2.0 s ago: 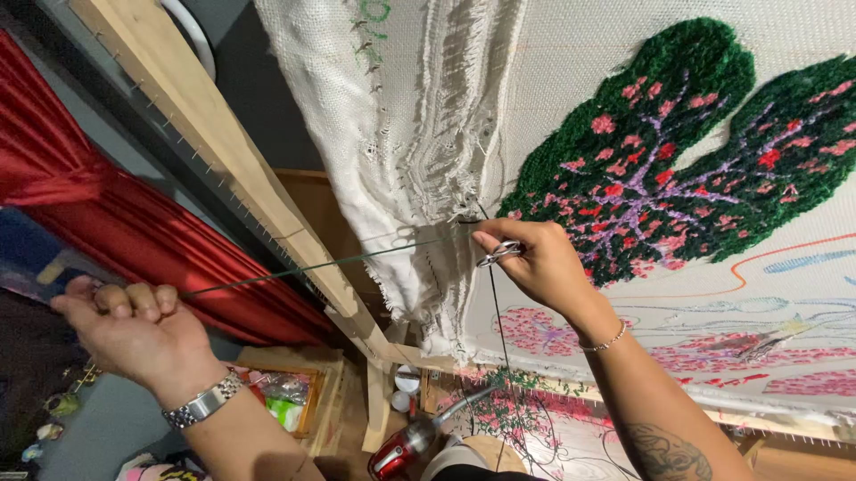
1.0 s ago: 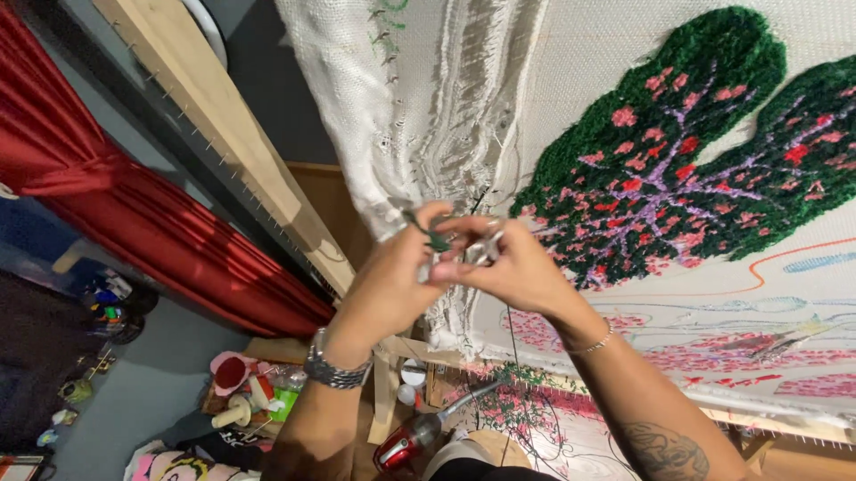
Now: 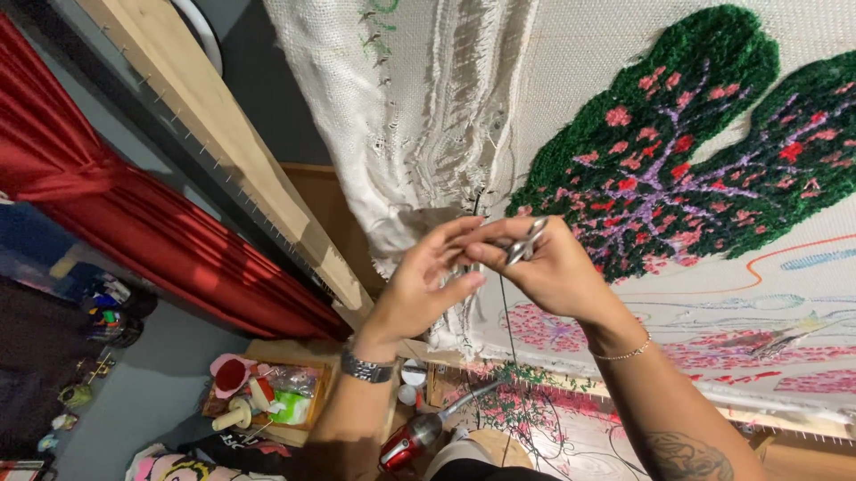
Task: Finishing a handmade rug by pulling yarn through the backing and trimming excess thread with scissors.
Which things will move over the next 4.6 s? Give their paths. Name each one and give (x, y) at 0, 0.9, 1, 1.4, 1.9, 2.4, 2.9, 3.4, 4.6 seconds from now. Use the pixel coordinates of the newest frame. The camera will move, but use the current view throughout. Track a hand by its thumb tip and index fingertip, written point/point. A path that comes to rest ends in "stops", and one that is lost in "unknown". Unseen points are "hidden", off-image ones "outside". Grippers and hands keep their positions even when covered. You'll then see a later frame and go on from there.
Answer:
small silver scissors: (519, 246) (534, 232) (520, 237) (495, 239) (511, 207) (509, 229) (459, 208) (482, 229) (476, 242)
dark green yarn strand: (471, 254) (469, 229) (475, 235) (475, 245) (474, 255) (481, 273) (488, 288) (487, 280) (465, 282)
left hand: (482, 281)/(479, 224) (488, 226)/(465, 178) (484, 229)/(472, 205) (469, 250)/(467, 236) (451, 218)/(441, 194) (454, 202)/(451, 154) (453, 223)/(451, 167) (448, 258)/(452, 203) (448, 232)/(448, 209)
right hand: (474, 252)/(466, 249) (497, 211)/(493, 192) (484, 218)/(480, 199) (470, 221)/(461, 196) (475, 184)/(468, 171) (474, 212)/(468, 181) (471, 204)/(460, 175) (471, 212)/(462, 181) (456, 255)/(445, 230)

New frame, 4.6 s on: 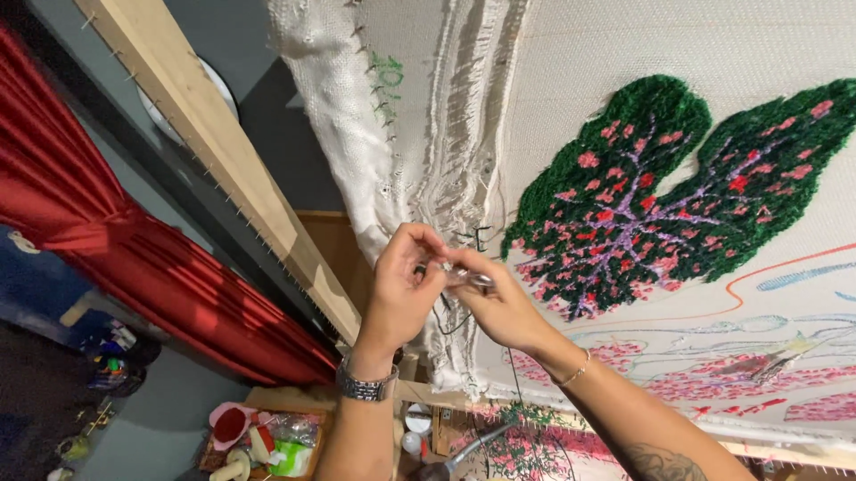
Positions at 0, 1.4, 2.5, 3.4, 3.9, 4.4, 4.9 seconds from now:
small silver scissors: (465, 274) (506, 256) (497, 259) (486, 258) (494, 259) (487, 257) (488, 256)
dark green yarn strand: (457, 310) (460, 273) (459, 281) stops
left hand: (441, 266)/(439, 245) (439, 228)/(433, 222) (437, 228)/(433, 219) (439, 227)/(431, 218) stops
right hand: (449, 286)/(438, 265) (481, 247)/(479, 236) (473, 239)/(470, 236) (453, 240)/(453, 232) (463, 238)/(465, 235) (454, 239)/(454, 231) (459, 235)/(458, 231)

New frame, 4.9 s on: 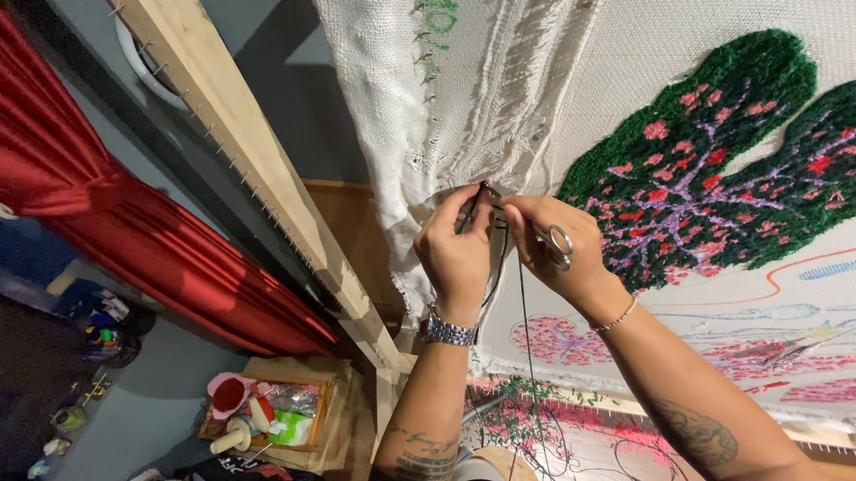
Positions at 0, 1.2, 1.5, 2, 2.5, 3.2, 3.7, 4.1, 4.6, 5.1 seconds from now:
small silver scissors: (540, 234) (551, 236) (555, 238) (584, 213) (529, 226) (533, 204) (528, 206) (539, 207) (557, 246) (826, 240)
dark green yarn strand: (502, 259) (507, 251) (508, 252) (513, 227) (521, 248) (521, 270) (487, 231) (523, 286) (510, 219) (642, 227)
left hand: (486, 199)/(473, 187) (485, 199)/(476, 189) (487, 199)/(477, 186) (501, 204)/(481, 187) (505, 196)/(482, 188) (496, 204)/(491, 199) (493, 205)/(486, 199) (491, 206)/(486, 201) (497, 222)/(480, 198) (551, 216)/(547, 194)
right hand: (507, 209)/(508, 204) (528, 213)/(526, 212) (517, 208)/(520, 206) (561, 197)/(543, 212) (528, 230)/(524, 192) (506, 204)/(499, 217) (499, 206)/(500, 220) (499, 204)/(504, 224) (535, 223)/(536, 217) (846, 231)/(823, 243)

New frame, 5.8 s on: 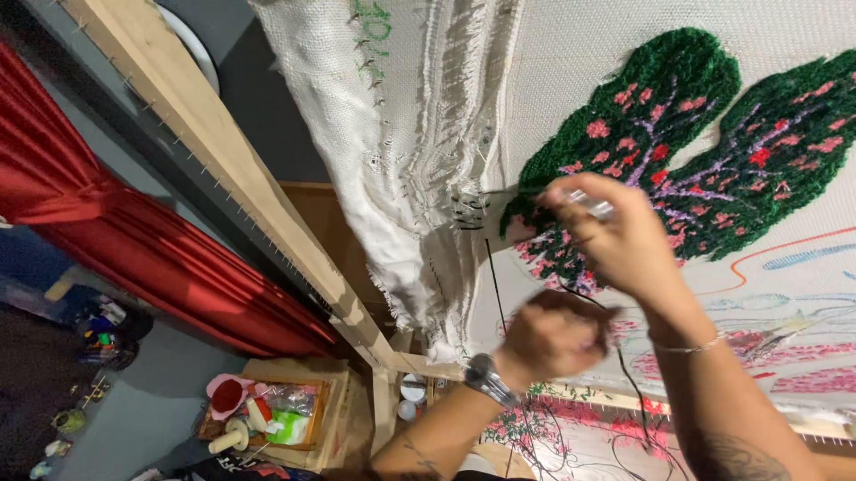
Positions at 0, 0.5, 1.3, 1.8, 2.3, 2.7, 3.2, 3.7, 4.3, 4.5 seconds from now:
small silver scissors: (586, 204) (674, 185) (827, 230) (823, 268) (820, 291) outside (566, 269) (598, 247) (571, 239) (576, 226)
dark green yarn strand: (575, 289) (547, 180) (637, 200) (711, 256) (650, 262) (631, 265) (505, 242) (542, 252) (515, 255) (520, 249)
left hand: (601, 336)/(601, 330) (492, 200)/(486, 180) (542, 211)/(547, 191) (606, 244)/(601, 224) (567, 253)/(568, 245) (474, 264)/(471, 255) (559, 283)/(568, 245) (527, 262)/(526, 250) (532, 262)/(534, 242) (528, 257)/(530, 248)
right hand: (565, 222)/(544, 207) (615, 168)/(606, 175) (737, 177)/(796, 241) (811, 267)/(812, 287) (770, 294)/(752, 285) (830, 272)/(822, 275) (575, 274)/(561, 260) (583, 259)/(569, 250) (558, 243)/(552, 255) (552, 232)/(559, 269)

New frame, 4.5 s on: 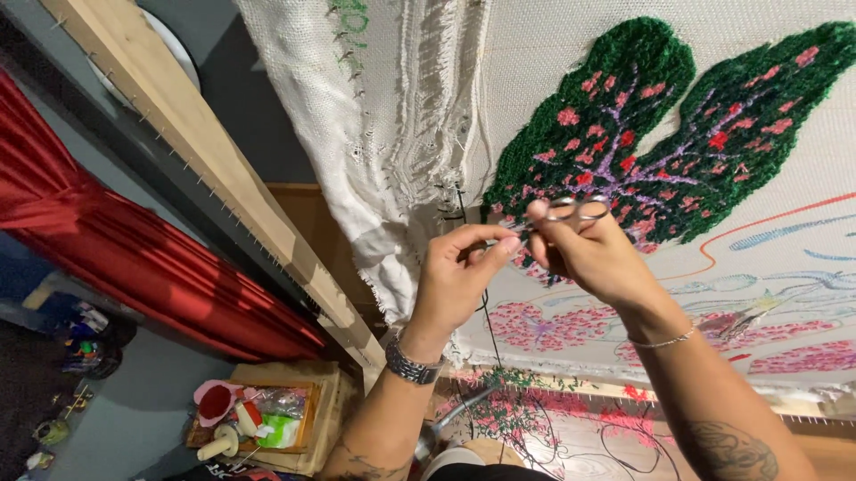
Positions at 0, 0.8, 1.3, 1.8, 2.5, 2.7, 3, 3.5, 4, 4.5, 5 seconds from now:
small silver scissors: (555, 216) (555, 216) (546, 210) (541, 213) (572, 224) (590, 229) (556, 230) (531, 237) (534, 223) (519, 218) (518, 232)
dark green yarn strand: (502, 240) (489, 247) (479, 248) (479, 250) (475, 250) stops
left hand: (510, 249)/(511, 240) (470, 193)/(452, 169) (465, 182)/(457, 180) (473, 186)/(469, 181) (473, 180)/(474, 196) (472, 182)/(474, 199) (471, 182)/(470, 198) (470, 184)/(468, 189) stops
right hand: (533, 223)/(540, 260) (499, 205)/(495, 199) (490, 200)/(488, 194) (490, 195)/(494, 189) (520, 188)/(523, 197) (641, 197)/(551, 215) (515, 209)/(516, 193) (493, 202)/(497, 191) (488, 199)/(493, 183) (481, 196)/(483, 180) (479, 199)/(480, 184)

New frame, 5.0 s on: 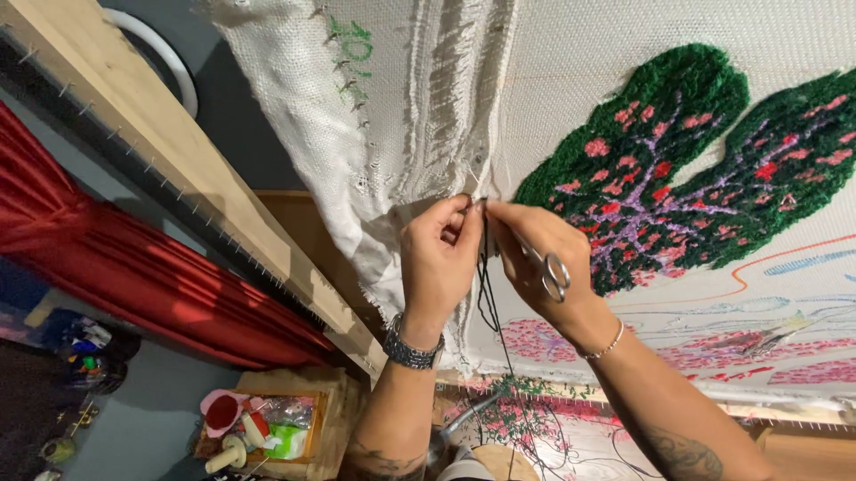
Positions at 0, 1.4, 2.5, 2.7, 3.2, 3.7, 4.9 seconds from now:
small silver scissors: (538, 259) (556, 256) (528, 251) (527, 241) (507, 234) (513, 245) (508, 228)
dark green yarn strand: (484, 274) (482, 278) (488, 287) (492, 287) (488, 289) (492, 289) (496, 288)
left hand: (478, 207)/(476, 205) (477, 208)/(477, 208) (481, 210)/(472, 191) (482, 208)/(478, 196) (481, 208)/(478, 203) (470, 196)/(471, 213) (484, 191)/(495, 208)

